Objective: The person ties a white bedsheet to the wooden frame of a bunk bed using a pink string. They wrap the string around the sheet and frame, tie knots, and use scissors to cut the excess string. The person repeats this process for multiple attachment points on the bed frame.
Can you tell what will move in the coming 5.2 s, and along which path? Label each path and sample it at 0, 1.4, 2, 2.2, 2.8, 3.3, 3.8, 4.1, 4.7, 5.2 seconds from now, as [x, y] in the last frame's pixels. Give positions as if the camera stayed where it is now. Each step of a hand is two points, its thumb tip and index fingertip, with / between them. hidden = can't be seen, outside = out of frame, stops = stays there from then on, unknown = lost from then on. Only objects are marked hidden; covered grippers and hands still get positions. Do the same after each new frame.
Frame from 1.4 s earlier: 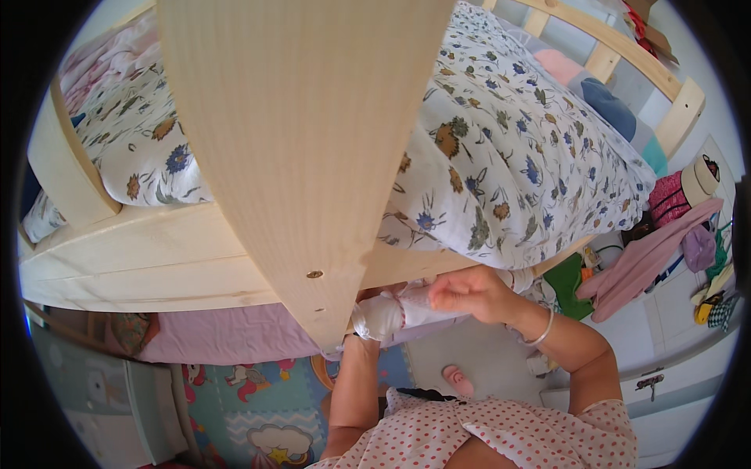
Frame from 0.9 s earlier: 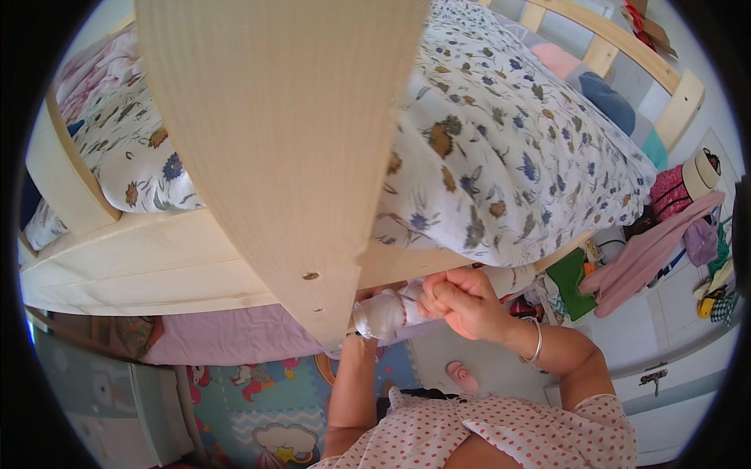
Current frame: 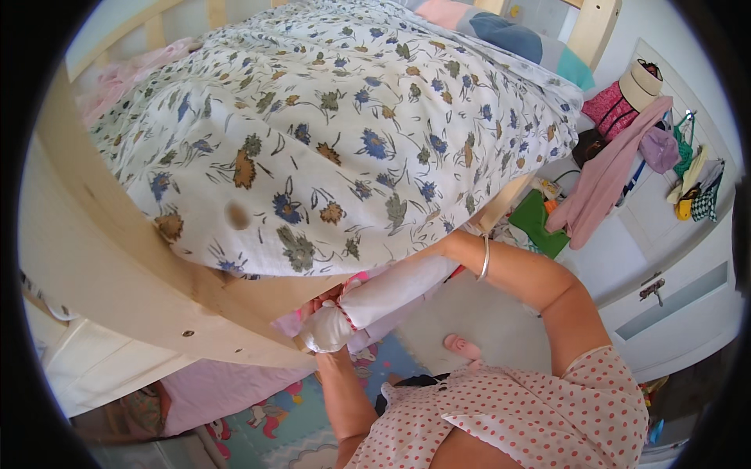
left hand: [306, 289]/[314, 284] [323, 297]/[327, 295] [323, 293]/[323, 288] [322, 294]/[320, 287] [324, 288]/[320, 280] [297, 296]/[306, 299] [315, 290]/[316, 280] [326, 288]/[328, 276] [313, 290]/[316, 279] [310, 293]/[313, 283]
right hand: [359, 257]/[358, 261] [321, 283]/[317, 294] [329, 288]/[325, 285] [328, 290]/[323, 291] [338, 293]/[336, 300] [340, 295]/[334, 301] [334, 291]/[331, 298] [339, 294]/[336, 301] [336, 292]/[329, 299] [335, 295]/[327, 300]

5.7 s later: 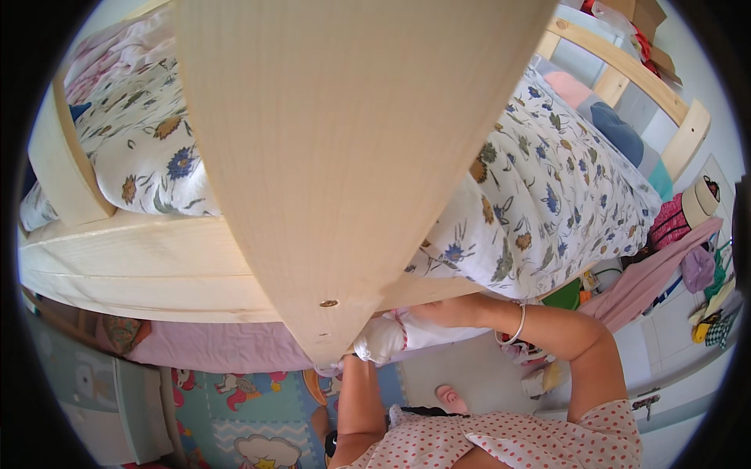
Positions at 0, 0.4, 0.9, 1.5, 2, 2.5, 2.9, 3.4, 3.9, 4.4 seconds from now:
pink string: [401, 325] [400, 323] [401, 321] [400, 325] [387, 324] [385, 317] [423, 272] [459, 227] [350, 302] [370, 292]
left hand: [371, 299]/[376, 292] [366, 303]/[370, 299] [387, 300]/[386, 297] [381, 306]/[382, 306] [401, 347]/[406, 345] [296, 280]/[311, 283] [379, 281]/[385, 278] [384, 293]/[383, 294] [356, 259]/[361, 299] [412, 263]/[408, 295]
right hand: [405, 301]/[391, 300] [404, 307]/[401, 308] [404, 298]/[397, 295] [438, 326]/[446, 335] [424, 288]/[417, 276] [397, 263]/[394, 251] [430, 407]/[433, 405] outside outside outside

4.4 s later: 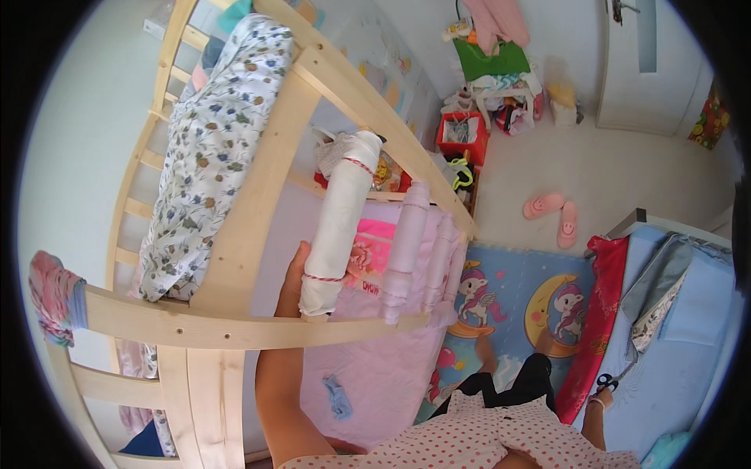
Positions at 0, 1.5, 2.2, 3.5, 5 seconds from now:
black-handled scissors: [615, 379] [327, 261] [353, 317] [590, 385] hidden
pink string: [315, 278] [312, 267] [313, 267] [296, 267] [348, 288]
left hand: [299, 240]/[337, 245] [312, 225]/[320, 227] [279, 249]/[283, 254] [279, 259]/[283, 258] [339, 353]/[345, 356]
right hand: [604, 387]/[602, 387] [359, 285]/[370, 268] [354, 346]/[367, 351] [589, 381]/[585, 387] [388, 261]/[391, 257]

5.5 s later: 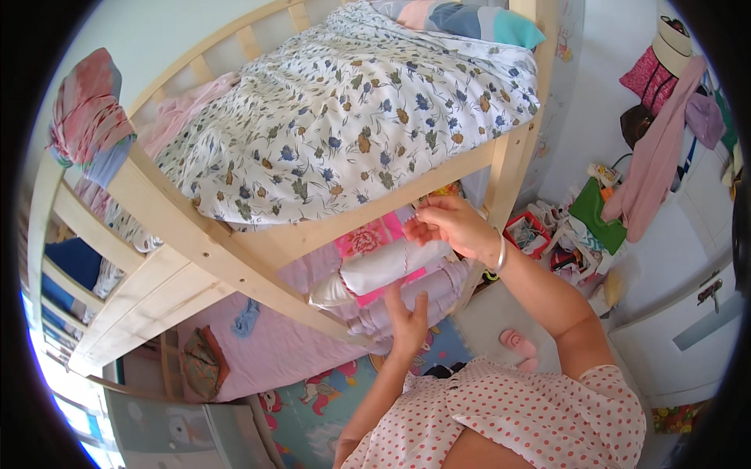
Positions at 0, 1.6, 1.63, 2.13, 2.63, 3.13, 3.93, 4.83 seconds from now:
pink string: [407, 252] [402, 271] [403, 273] [402, 275] [406, 275] [401, 257] [400, 257] [389, 265]
left hand: [420, 293]/[405, 278] [416, 284]/[426, 284] [415, 284]/[424, 285] [408, 286]/[413, 289] [406, 282]/[404, 291] [410, 277]/[402, 290] [407, 270]/[404, 287] [418, 296]/[420, 300]
right hand: [421, 214]/[414, 220] [413, 293]/[408, 294] [415, 296]/[409, 297] [436, 333]/[434, 332] [454, 331]/[449, 335] [382, 210]/[387, 213] [384, 202]/[383, 206] [408, 236]/[396, 233]

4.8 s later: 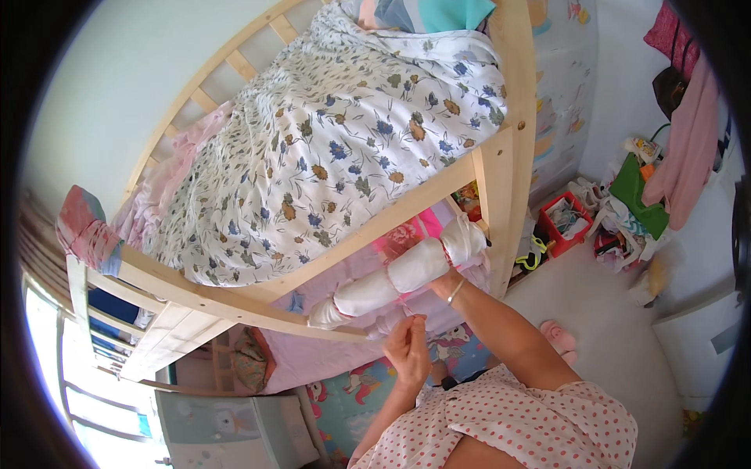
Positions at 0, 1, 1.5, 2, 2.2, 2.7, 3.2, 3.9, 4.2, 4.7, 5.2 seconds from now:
pink string: [392, 281] [395, 288] [397, 288] [401, 292] [401, 290] [406, 290] [414, 287] [408, 285] [403, 288] [399, 294] [400, 294]
left hand: [415, 316]/[418, 319] [394, 310]/[394, 331] [385, 297]/[381, 316] [421, 312]/[425, 313] [407, 312]/[410, 315] [417, 302]/[422, 301] [423, 301]/[427, 300] [424, 306]/[426, 307] [422, 308]/[420, 311] [411, 309]/[409, 310] [416, 307]/[418, 307]
right hand: [416, 247]/[404, 245] [405, 246]/[407, 256] [424, 276]/[429, 281] [427, 282]/[432, 290] [428, 282]/[432, 288] [434, 313]/[434, 310] [432, 313]/[437, 316] [422, 301]/[422, 301] stops

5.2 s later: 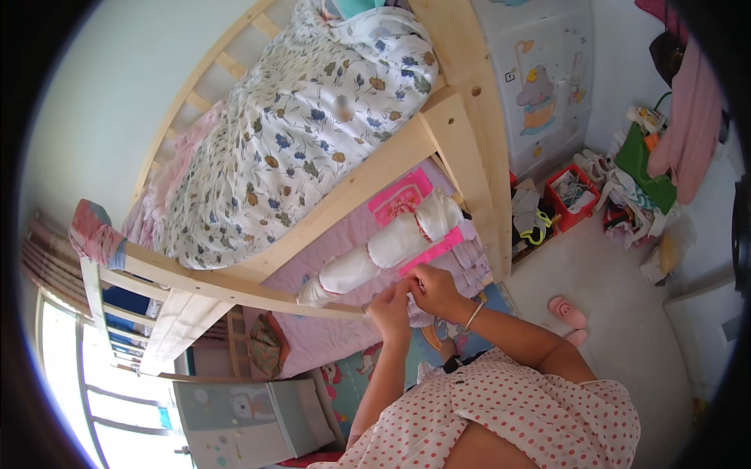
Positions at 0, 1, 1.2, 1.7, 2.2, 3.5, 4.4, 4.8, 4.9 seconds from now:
left hand: [404, 284]/[406, 284] [401, 286]/[399, 287] [397, 287]/[398, 298] [377, 280]/[382, 289] [379, 281]/[383, 291] [395, 273]/[398, 277] [397, 275]/[399, 274] [395, 271]/[393, 280] [396, 271]/[394, 280]
right hand: [410, 280]/[413, 280] [410, 283]/[410, 282] [410, 288]/[410, 285] [411, 266]/[413, 272] [390, 228]/[391, 233] [388, 235]/[388, 233] [409, 273]/[406, 272] [402, 270]/[396, 261] [401, 272]/[396, 262]

